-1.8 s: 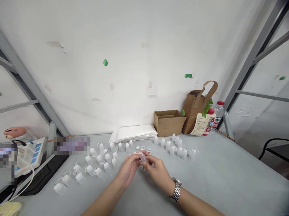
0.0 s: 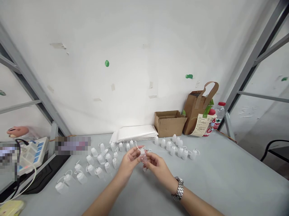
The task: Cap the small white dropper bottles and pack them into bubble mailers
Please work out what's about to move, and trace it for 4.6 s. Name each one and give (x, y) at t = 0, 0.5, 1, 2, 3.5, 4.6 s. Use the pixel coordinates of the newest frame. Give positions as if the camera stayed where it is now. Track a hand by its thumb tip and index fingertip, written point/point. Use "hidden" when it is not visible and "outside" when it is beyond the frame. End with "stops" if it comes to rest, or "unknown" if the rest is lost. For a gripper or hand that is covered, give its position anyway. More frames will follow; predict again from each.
small white dropper bottle: (143, 154) (144, 155) (150, 148) (148, 152) (145, 155) (144, 158)
white dropper nozzle cap: hidden hidden (138, 148) (139, 154) stops
left hand: (145, 155)/(144, 147) (142, 153)/(146, 148) (139, 154)/(139, 147) (140, 153)/(140, 152) (139, 152)/(139, 151) (142, 153)/(141, 149)
right hand: (142, 160)/(141, 157) (143, 160)/(144, 159) (149, 152)/(149, 152) (148, 156)/(149, 154) (151, 158)/(145, 155) (146, 158)/(146, 164)

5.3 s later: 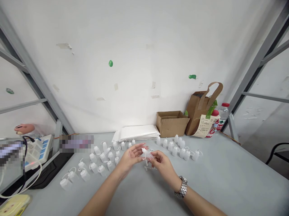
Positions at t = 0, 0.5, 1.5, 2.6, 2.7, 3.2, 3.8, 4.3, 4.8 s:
white dropper nozzle cap: (144, 151) (141, 157) (143, 153) (145, 149) (146, 149) (144, 150) (142, 154) stops
left hand: (146, 158)/(146, 145) (143, 152)/(144, 152) (143, 151)/(140, 148) (146, 154)/(147, 155) (145, 153)/(147, 155) (135, 145)/(137, 141) (138, 147)/(139, 141) stops
right hand: (147, 157)/(150, 157) (148, 163)/(146, 159) (150, 153)/(148, 165) (151, 153)/(151, 155) (151, 153)/(152, 155) (150, 156)/(150, 156) (149, 160)/(148, 159) (150, 161)/(149, 160) (151, 161)/(149, 161)

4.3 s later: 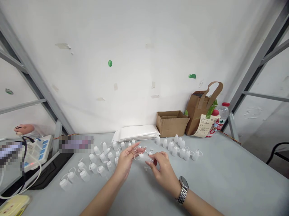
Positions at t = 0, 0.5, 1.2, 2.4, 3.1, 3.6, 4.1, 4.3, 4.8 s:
small white dropper bottle: (65, 184) (65, 184) (65, 184) (65, 184) (71, 187) (71, 178) (70, 170) (76, 168) (81, 166)
left hand: (138, 147)/(140, 142) (139, 148)/(140, 143) (139, 147)/(141, 142) (51, 168)/(51, 160) (72, 182)/(61, 189) (63, 193)/(58, 193) (75, 168)/(71, 169) (77, 170)/(76, 168) (58, 178)/(58, 168)

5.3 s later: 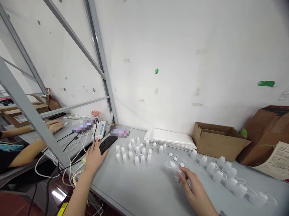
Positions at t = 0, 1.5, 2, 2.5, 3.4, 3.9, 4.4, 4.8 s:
small white dropper bottle: (177, 169) (178, 169) (199, 159) (194, 162) stops
small white dropper bottle: (231, 173) (231, 173) (231, 173) (231, 173) (234, 169) (185, 176) (180, 171) (176, 168)
white plastic cap tether: (177, 179) (177, 179) (177, 179) (177, 179) (172, 176) (172, 166) (171, 157) (171, 155)
white dropper nozzle cap: (173, 164) (173, 165) (196, 153) (193, 159) stops
left hand: (106, 148)/(97, 137) (127, 140)/(127, 132) (174, 160)/(176, 159) (178, 171)/(176, 168) (173, 173)/(178, 177) (170, 163)/(173, 166) (175, 156)/(173, 157) (175, 156)/(173, 156)
right hand: (179, 175)/(177, 170) (180, 172)/(180, 171) (197, 160)/(199, 160) (193, 165)/(193, 164) (232, 171)/(237, 175) (188, 174)/(186, 175) (178, 173)/(177, 171) (174, 169)/(174, 174)

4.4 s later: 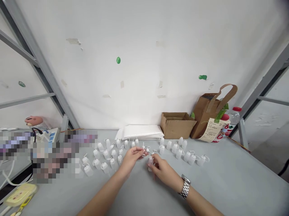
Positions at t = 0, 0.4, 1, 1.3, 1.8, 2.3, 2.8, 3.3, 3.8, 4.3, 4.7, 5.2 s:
small white dropper bottle: (150, 163) (146, 161) (149, 157) (149, 157) (150, 156) (149, 157) (148, 157) (148, 157) (146, 161) (150, 156) (150, 158) (150, 159)
white plastic cap tether: (144, 151) (143, 149) (145, 145) (145, 144) (147, 144) (146, 144) (148, 144) (147, 144) (145, 148) (146, 145) (146, 146) (144, 149)
left hand: (145, 150)/(144, 151) (145, 149)/(144, 149) (147, 152)/(148, 148) (146, 152)/(150, 148) (148, 153)/(153, 149) (148, 152)/(153, 150) (146, 154)/(153, 151) (144, 153)/(152, 150) (146, 155)/(150, 152) (146, 153)/(153, 150) (147, 156)/(153, 152) (149, 155)/(154, 151)
right hand: (149, 165)/(148, 164) (144, 164)/(146, 167) (146, 160)/(147, 161) (147, 160)/(146, 163) (149, 160)/(148, 165) (147, 160)/(147, 166) (149, 162)/(146, 166) (149, 162)/(146, 167) (147, 167)/(145, 171) (147, 161)/(150, 162) (146, 162)/(152, 163) (148, 161)/(151, 162)

